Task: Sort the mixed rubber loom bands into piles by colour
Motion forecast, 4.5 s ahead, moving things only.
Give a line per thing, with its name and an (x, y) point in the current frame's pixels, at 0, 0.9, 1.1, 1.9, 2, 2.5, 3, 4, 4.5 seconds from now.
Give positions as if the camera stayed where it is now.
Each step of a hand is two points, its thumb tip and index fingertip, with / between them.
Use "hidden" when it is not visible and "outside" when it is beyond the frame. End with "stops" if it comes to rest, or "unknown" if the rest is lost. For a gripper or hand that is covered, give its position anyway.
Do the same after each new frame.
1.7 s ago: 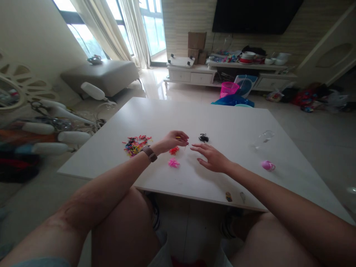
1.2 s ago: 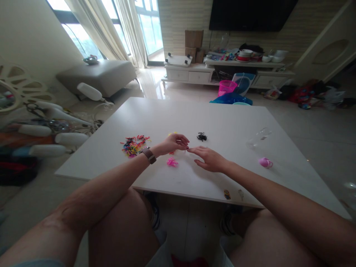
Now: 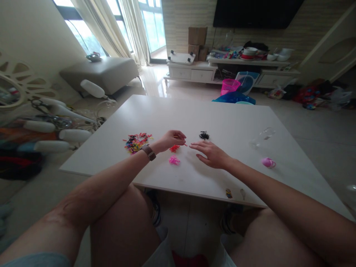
left hand: (187, 144)/(185, 139) (175, 140)/(171, 136) (173, 141)/(169, 138) (151, 133)/(149, 132) (147, 135)/(145, 135) (148, 144)/(149, 141) (147, 146)/(151, 143) (149, 143)/(153, 141) (149, 141)/(150, 139)
right hand: (198, 155)/(187, 147) (198, 158)/(187, 151) (198, 158)/(188, 151) (200, 165)/(191, 163) (200, 168)/(192, 168) (200, 170)/(198, 172) stops

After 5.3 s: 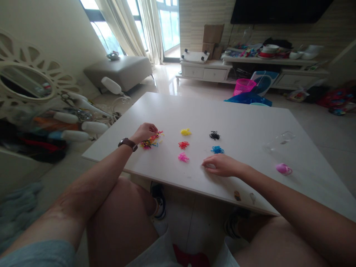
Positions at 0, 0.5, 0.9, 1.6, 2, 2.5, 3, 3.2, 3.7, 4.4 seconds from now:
yellow loom band: hidden hidden (162, 136) (195, 150) (198, 148) (197, 154) (198, 153) (197, 154) (194, 152) (183, 132)
pink loom band: hidden hidden hidden (195, 147) (197, 148) (191, 153) (186, 155) (186, 157) hidden hidden
left hand: (157, 135)/(158, 133) (157, 134)/(157, 133) (163, 136)/(162, 134) (194, 148)/(195, 145) (198, 150)/(200, 148) (190, 154)/(194, 151) (185, 154)/(187, 154) (185, 156)/(187, 158) (192, 153)/(193, 153) (183, 131)/(182, 131)
right hand: (209, 169)/(205, 171) (208, 170)/(204, 170) (208, 169)/(204, 170) (208, 161)/(198, 152) (207, 163)/(197, 151) (207, 163)/(196, 156) stops

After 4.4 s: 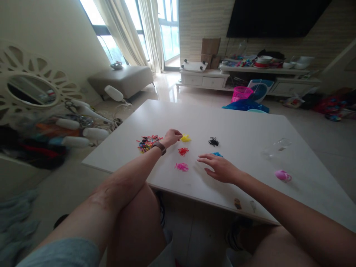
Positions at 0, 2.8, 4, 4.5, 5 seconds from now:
left hand: (182, 138)/(182, 138) (159, 145)/(159, 143) (155, 152)/(157, 152) (159, 152)/(159, 152) (173, 152)/(173, 152)
right hand: (206, 169)/(195, 161) (207, 177)/(204, 179) unknown

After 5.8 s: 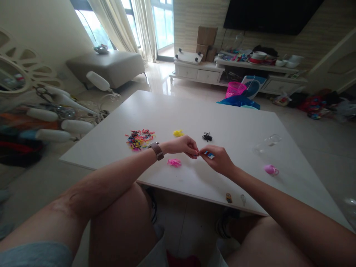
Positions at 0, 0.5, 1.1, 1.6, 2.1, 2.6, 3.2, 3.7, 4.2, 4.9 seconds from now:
black loom band: (199, 154) (209, 144) hidden hidden hidden hidden hidden hidden hidden hidden
yellow loom band: (197, 156) (192, 152) (175, 135) (177, 133) hidden hidden hidden hidden hidden hidden
red loom band: (197, 152) (193, 149) hidden hidden (176, 144) (175, 146) (176, 145) hidden hidden hidden
left hand: (199, 155)/(198, 153) (196, 153)/(193, 150) (178, 134)/(174, 134) (179, 132)/(177, 132) (175, 145)/(174, 146) (174, 148)/(176, 143) (171, 144)/(178, 144) (158, 129)/(160, 127) (148, 139)/(149, 137) (149, 139)/(151, 136)
right hand: (201, 154)/(199, 156) (211, 145)/(209, 145) (215, 148)/(214, 146) (217, 146)/(214, 144) (216, 147)/(213, 146) stops

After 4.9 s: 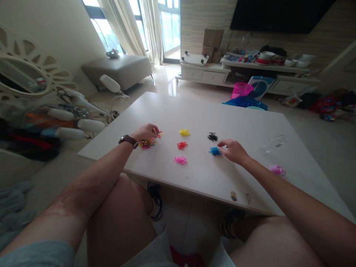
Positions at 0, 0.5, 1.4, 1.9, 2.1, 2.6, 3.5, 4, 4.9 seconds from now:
blue loom band: hidden hidden hidden (161, 142) (171, 143) (206, 146) (218, 150) (216, 151) hidden
red loom band: hidden hidden hidden hidden (172, 141) (205, 144) (201, 147) (201, 147) (204, 153)
yellow loom band: hidden hidden hidden hidden hidden hidden (200, 149) (200, 149) (206, 153)
left hand: (157, 137)/(158, 135) (154, 145)/(158, 142) (154, 145)/(159, 142) (164, 142)/(164, 137) (174, 141)/(173, 136) (207, 143)/(203, 139) (205, 145)/(199, 143) (205, 143)/(199, 143) (208, 153)/(207, 150)
right hand: (219, 148)/(218, 147) (219, 148)/(217, 149) (218, 148)/(217, 149) (218, 149)/(216, 149) (215, 150)/(213, 149) (208, 157)/(200, 149) (221, 150)/(218, 151) (219, 152)/(216, 154) (207, 154)/(203, 155)

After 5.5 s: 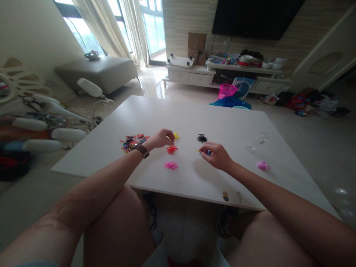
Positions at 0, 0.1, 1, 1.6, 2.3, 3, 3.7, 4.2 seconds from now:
yellow loom band: (199, 152) (198, 153) (196, 154) (178, 141) hidden hidden hidden hidden
left hand: (175, 145)/(173, 141) (176, 147)/(175, 144) (187, 154)/(187, 152) (181, 140)/(179, 139) (166, 132)/(164, 131) (134, 139)/(132, 136) (137, 144)/(133, 140) (135, 139)/(132, 136)

